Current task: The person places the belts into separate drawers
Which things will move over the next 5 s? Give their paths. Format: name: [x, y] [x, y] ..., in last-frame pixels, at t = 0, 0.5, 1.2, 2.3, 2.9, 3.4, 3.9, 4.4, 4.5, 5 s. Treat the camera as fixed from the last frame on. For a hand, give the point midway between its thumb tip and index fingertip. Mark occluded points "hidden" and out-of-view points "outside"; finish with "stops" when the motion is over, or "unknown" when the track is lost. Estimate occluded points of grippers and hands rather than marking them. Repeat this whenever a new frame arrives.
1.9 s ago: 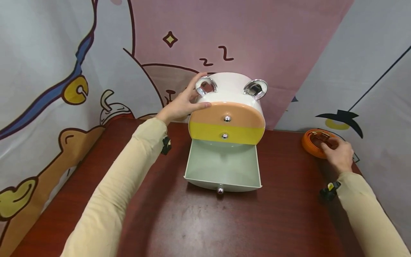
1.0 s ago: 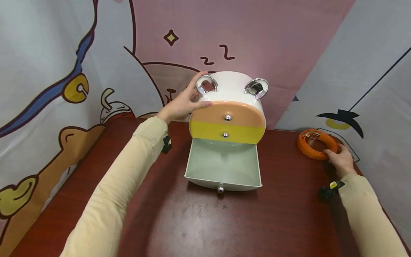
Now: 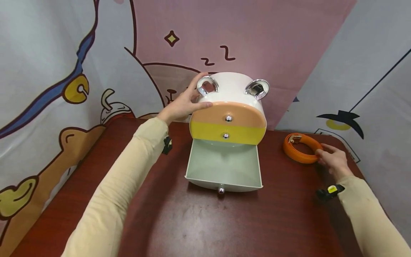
coiled orange belt: [303, 148] [294, 148] [283, 148] [282, 160] [274, 162] [261, 164] [252, 162] [245, 162] [244, 161] [238, 161]
right hand: [326, 148] [316, 147] [304, 147] [305, 156] [296, 155] [282, 154] [272, 153] [264, 152] [263, 151] [257, 151]

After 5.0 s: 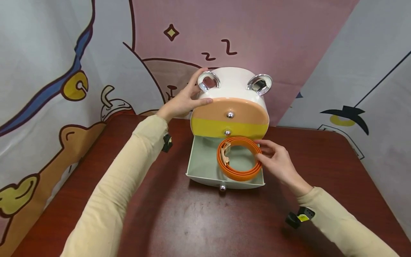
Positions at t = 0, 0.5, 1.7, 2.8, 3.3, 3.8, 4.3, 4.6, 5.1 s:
coiled orange belt: [240, 158] [232, 158] [225, 160] [230, 159] stops
right hand: [259, 149] [251, 149] [241, 149] [241, 162] [235, 173] [231, 184] [228, 194] stops

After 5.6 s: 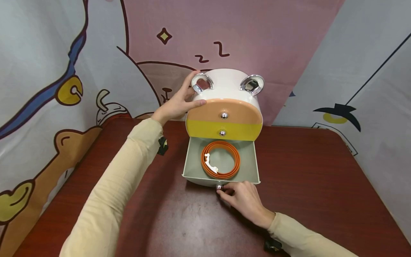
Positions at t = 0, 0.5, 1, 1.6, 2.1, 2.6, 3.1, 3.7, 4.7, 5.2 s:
pale green drawer with silver knob: [221, 164] [222, 160] [221, 158] [222, 155] [222, 154] [222, 153] [222, 151] [221, 151] [222, 148] [222, 146]
right hand: [224, 191] [225, 186] [224, 181] [225, 177] [224, 174] [224, 171] [224, 169] [225, 166] [225, 159] [225, 156]

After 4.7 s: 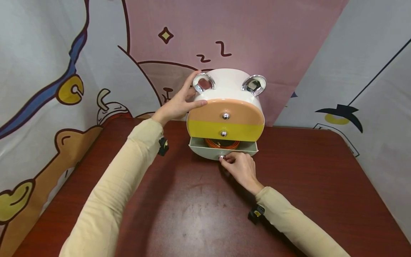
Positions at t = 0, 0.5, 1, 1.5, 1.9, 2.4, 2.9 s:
right hand: [226, 160] [226, 156] [226, 152] stops

